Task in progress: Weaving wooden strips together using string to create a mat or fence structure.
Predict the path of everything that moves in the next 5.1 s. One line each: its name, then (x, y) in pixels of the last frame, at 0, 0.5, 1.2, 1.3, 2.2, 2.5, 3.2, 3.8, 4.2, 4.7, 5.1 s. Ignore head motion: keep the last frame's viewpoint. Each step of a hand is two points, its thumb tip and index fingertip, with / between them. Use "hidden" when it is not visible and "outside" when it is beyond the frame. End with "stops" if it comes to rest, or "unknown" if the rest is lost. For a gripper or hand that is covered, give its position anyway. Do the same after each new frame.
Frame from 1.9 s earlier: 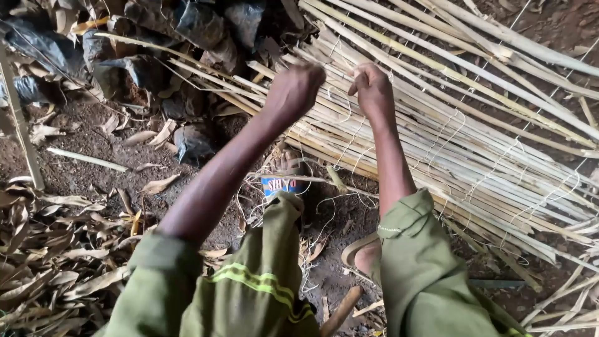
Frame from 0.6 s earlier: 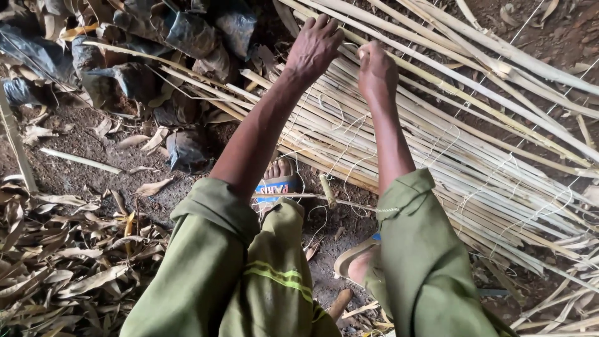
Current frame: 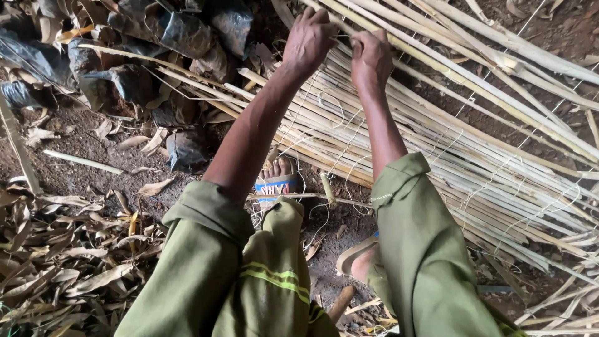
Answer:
pale wooden strip: (440, 119) (435, 109) (432, 109) (432, 110) (433, 113) (432, 114) (432, 115) (431, 115) (433, 115) (432, 112) (427, 114)
left hand: (340, 40)/(332, 43) (337, 26)/(334, 41) (332, 21)/(335, 38) (328, 18)/(334, 37) (331, 24)/(333, 37) (321, 25)/(333, 38) (327, 19)/(330, 34) (336, 27)/(327, 39) (329, 32)/(333, 46) (334, 40)/(333, 46) (332, 39)/(331, 48)
right hand: (358, 42)/(355, 39) (352, 35)/(352, 32) (347, 39)/(346, 29) (349, 43)/(343, 29) (344, 38)/(342, 31) (347, 46)/(336, 34) (345, 47)/(338, 36) (344, 46)/(338, 32) (340, 42)/(340, 37) (344, 35)/(343, 36) (360, 25)/(356, 32)

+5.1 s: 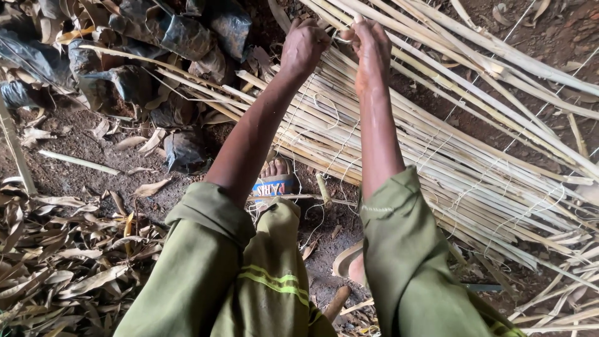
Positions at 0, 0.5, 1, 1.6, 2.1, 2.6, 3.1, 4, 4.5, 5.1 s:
white weaving string: (339, 38) (374, 113) (414, 91) (407, 64) (352, 48) (336, 120) (372, 129) (333, 127) (304, 133) (293, 132)
left hand: (330, 39)/(329, 48) (317, 30)/(325, 48) (321, 31)/(330, 50) (327, 33)/(331, 51) (326, 41)/(327, 53) (323, 48)/(326, 61) (332, 41)/(332, 58) (330, 43)/(329, 60) (334, 45)/(330, 60) (331, 41)/(332, 55)
right hand: (357, 25)/(353, 33) (431, 104)/(422, 95) (578, 165)/(567, 173) (347, 54)/(347, 42) (362, 84)/(361, 84) (347, 177)/(343, 178) (418, 145)/(411, 146) (348, 73)/(355, 68) (264, 214)/(264, 210) (238, 223)/(233, 214)

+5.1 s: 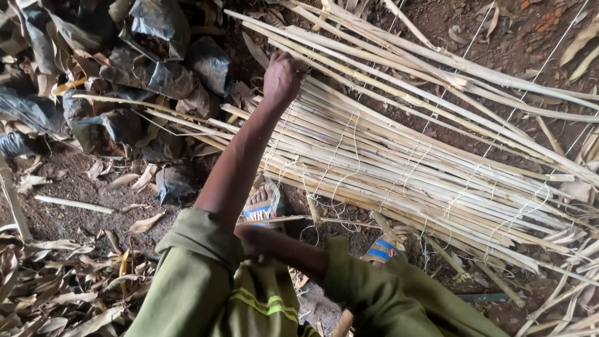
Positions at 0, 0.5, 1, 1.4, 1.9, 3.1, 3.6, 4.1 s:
white weaving string: (279, 150) (299, 141) (296, 152) (300, 149) stops
left hand: (304, 64)/(306, 76) (307, 66)/(306, 77) (306, 70)/(299, 78) (306, 71)/(303, 77) (302, 69)/(302, 74) (313, 62)/(309, 69) (307, 53)/(307, 57) (311, 64)/(305, 67)
right hand: (235, 244)/(230, 236) (313, 86)/(314, 87) (310, 102)/(305, 93) (311, 114)/(305, 105) (309, 125)/(304, 114) (310, 126)/(312, 120) (306, 125)/(309, 121) (309, 123)/(311, 114)

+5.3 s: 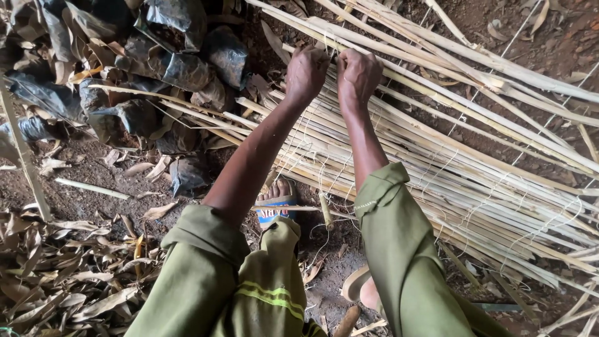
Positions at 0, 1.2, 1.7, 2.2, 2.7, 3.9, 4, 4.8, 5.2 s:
white weaving string: (331, 56) (328, 50) (327, 52) (328, 50) (332, 54) (380, 137) (417, 138) (405, 107) (404, 96)
right hand: (342, 56)/(341, 57) (338, 58)/(338, 51) (337, 53)/(337, 52) (331, 52)/(334, 52) (334, 52)/(337, 53) (510, 212)/(514, 134) (580, 250)/outside (349, 84)/(348, 88) (340, 57)/(335, 64)

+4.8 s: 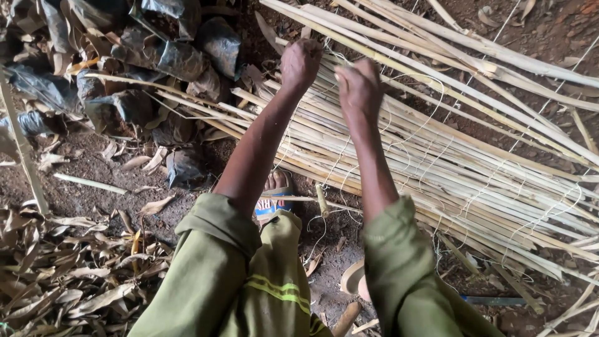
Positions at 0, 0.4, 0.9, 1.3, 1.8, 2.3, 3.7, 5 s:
white weaving string: (402, 94) (401, 83) (365, 108) (341, 85) (324, 95) (326, 113) (331, 122) (334, 102)
right hand: (345, 72)/(345, 76) (336, 47)/(332, 54) (303, 162)/(304, 162) (324, 113)/(326, 113) (321, 71)/(323, 66) (263, 238)/(270, 235) (282, 195)/(281, 193) (327, 108)/(319, 98)

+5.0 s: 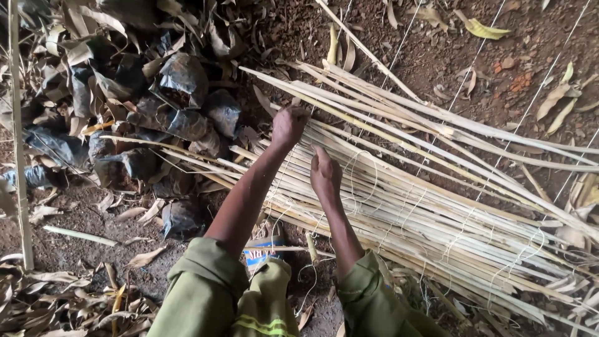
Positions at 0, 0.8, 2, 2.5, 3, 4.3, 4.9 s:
white weaving string: (323, 150) (322, 148) (322, 142) (331, 137) (326, 135) (308, 104) (307, 103)
right hand: (316, 155)/(310, 146) (325, 161)/(316, 150) (327, 156)/(324, 153) (351, 136)/(346, 132) (342, 135)/(337, 129) (320, 106)/(320, 107) (315, 105)/(317, 107)

